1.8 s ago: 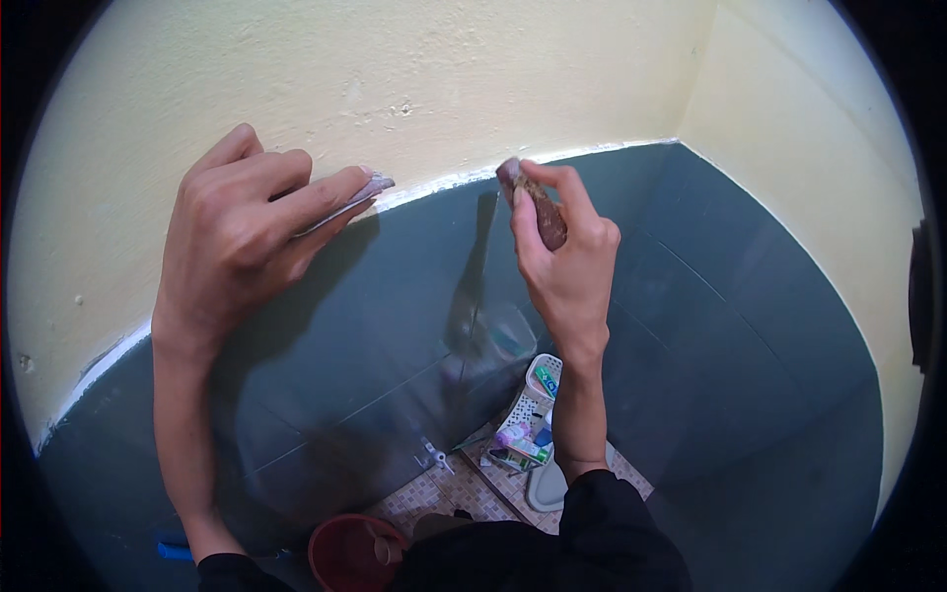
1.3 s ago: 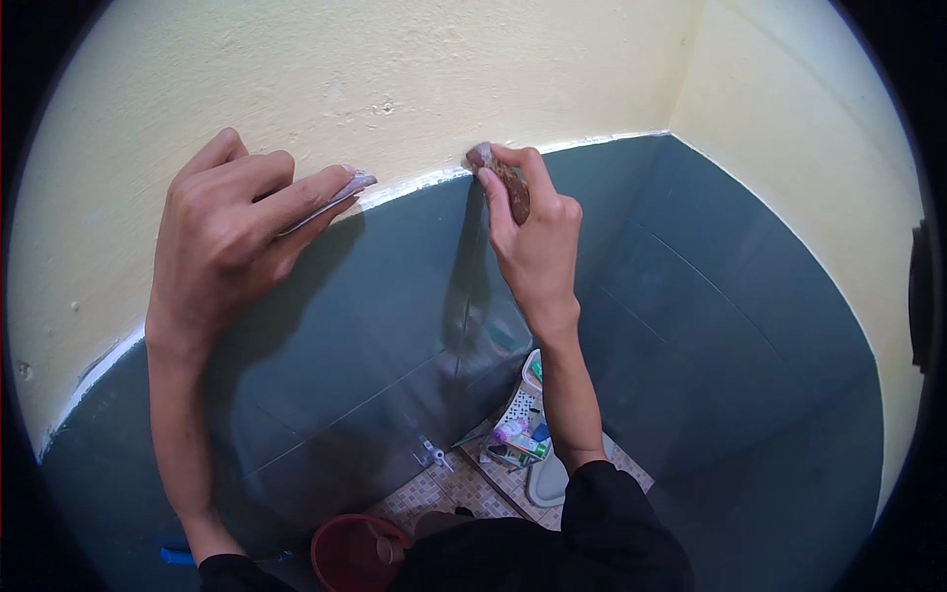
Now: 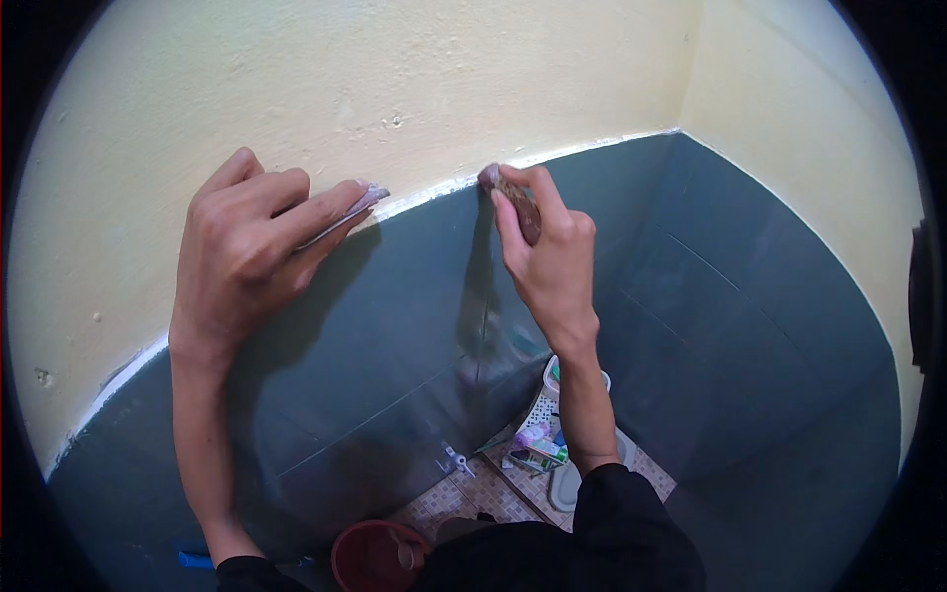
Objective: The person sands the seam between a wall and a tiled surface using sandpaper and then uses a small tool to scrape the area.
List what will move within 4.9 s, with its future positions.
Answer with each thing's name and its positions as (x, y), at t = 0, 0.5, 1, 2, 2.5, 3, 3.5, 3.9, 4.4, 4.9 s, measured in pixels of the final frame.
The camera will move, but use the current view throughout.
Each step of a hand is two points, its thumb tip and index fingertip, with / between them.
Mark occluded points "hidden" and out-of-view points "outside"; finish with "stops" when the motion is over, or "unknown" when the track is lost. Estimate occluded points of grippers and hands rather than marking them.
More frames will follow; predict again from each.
rolled reddish-brown sandpaper: (513, 201) (525, 187) (523, 204) (530, 194) (541, 184) (525, 195) (518, 207) (531, 196) (530, 198) (538, 192)
right hand: (503, 197)/(510, 175) (506, 187)/(514, 165) (505, 197)/(511, 177) (509, 188)/(519, 169) (521, 179)/(530, 158) (513, 188)/(522, 166) (507, 196)/(514, 171) (511, 191)/(520, 165) (515, 190)/(524, 171) (521, 186)/(531, 169)

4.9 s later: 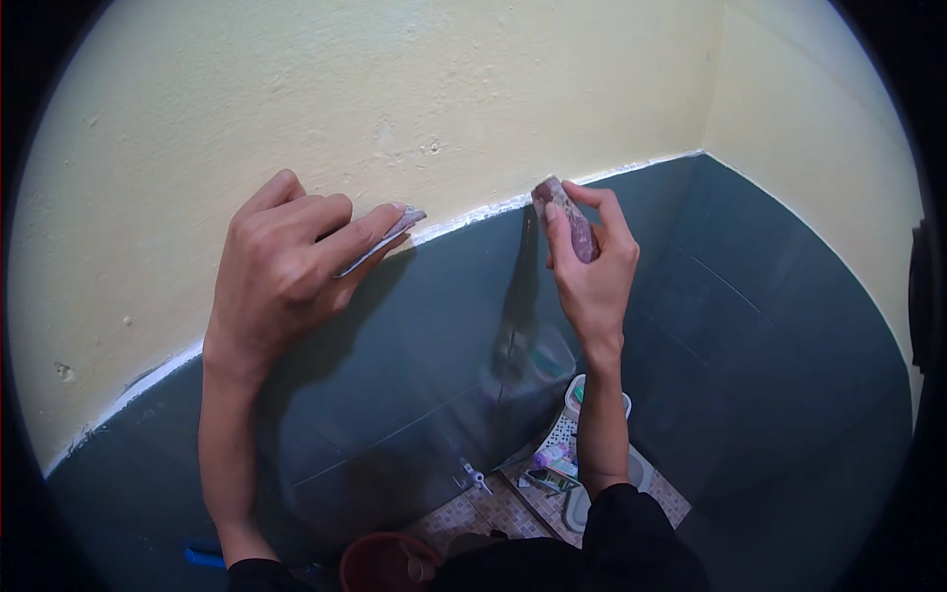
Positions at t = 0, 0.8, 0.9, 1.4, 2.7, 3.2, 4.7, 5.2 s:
rolled reddish-brown sandpaper: (567, 218) (557, 226) (562, 218) (557, 233) (547, 233) (532, 230) (561, 211) (579, 241)
right hand: (550, 212)/(560, 194) (542, 217)/(552, 200) (542, 216)/(551, 197) (543, 222)/(550, 205) (526, 220)/(534, 204) (522, 219)/(529, 199) (556, 196)/(562, 171) (569, 237)/(580, 206)

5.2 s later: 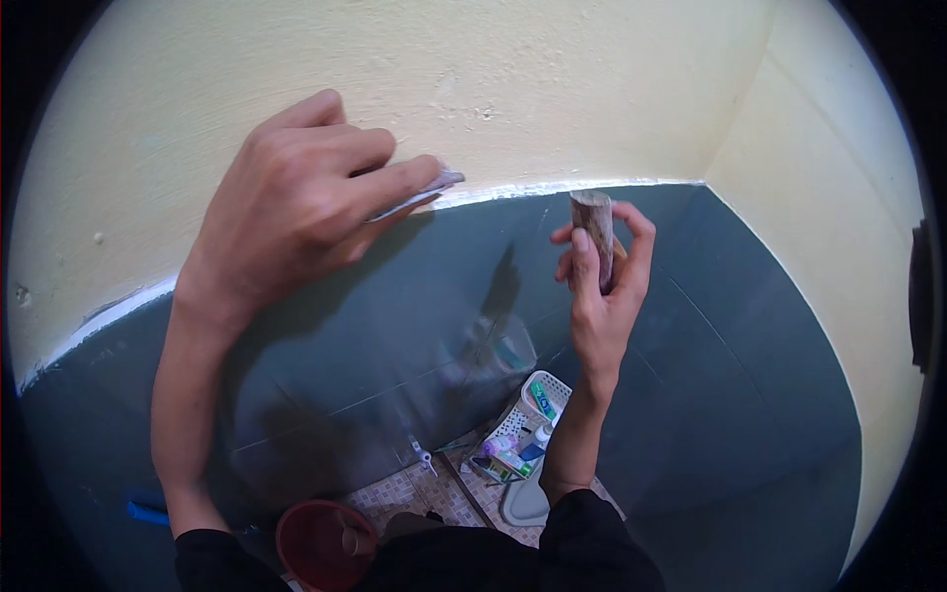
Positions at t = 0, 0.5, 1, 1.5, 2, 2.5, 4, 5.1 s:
folded grey sandpaper: (422, 194) (462, 171) (525, 196) (542, 192) (496, 196) (514, 188) (536, 190) hidden
rolled reddish-brown sandpaper: (593, 240) (466, 468) (507, 433) (508, 435) (505, 446) (506, 447) (513, 444) (504, 528)
left hand: (410, 200)/(444, 171) (413, 195)/(465, 164) (481, 214)/(518, 200) (498, 202)/(545, 189) (438, 214)/(496, 187) (468, 206)/(512, 187) (487, 186)/(529, 181) (505, 171)/(526, 174)
right hand: (586, 234)/(600, 208) (461, 460)/(455, 456) (498, 430)/(495, 430) (499, 433)/(498, 430) (494, 444)/(494, 437) (494, 444)/(494, 438) (504, 443)/(503, 434) (500, 532)/(506, 537)

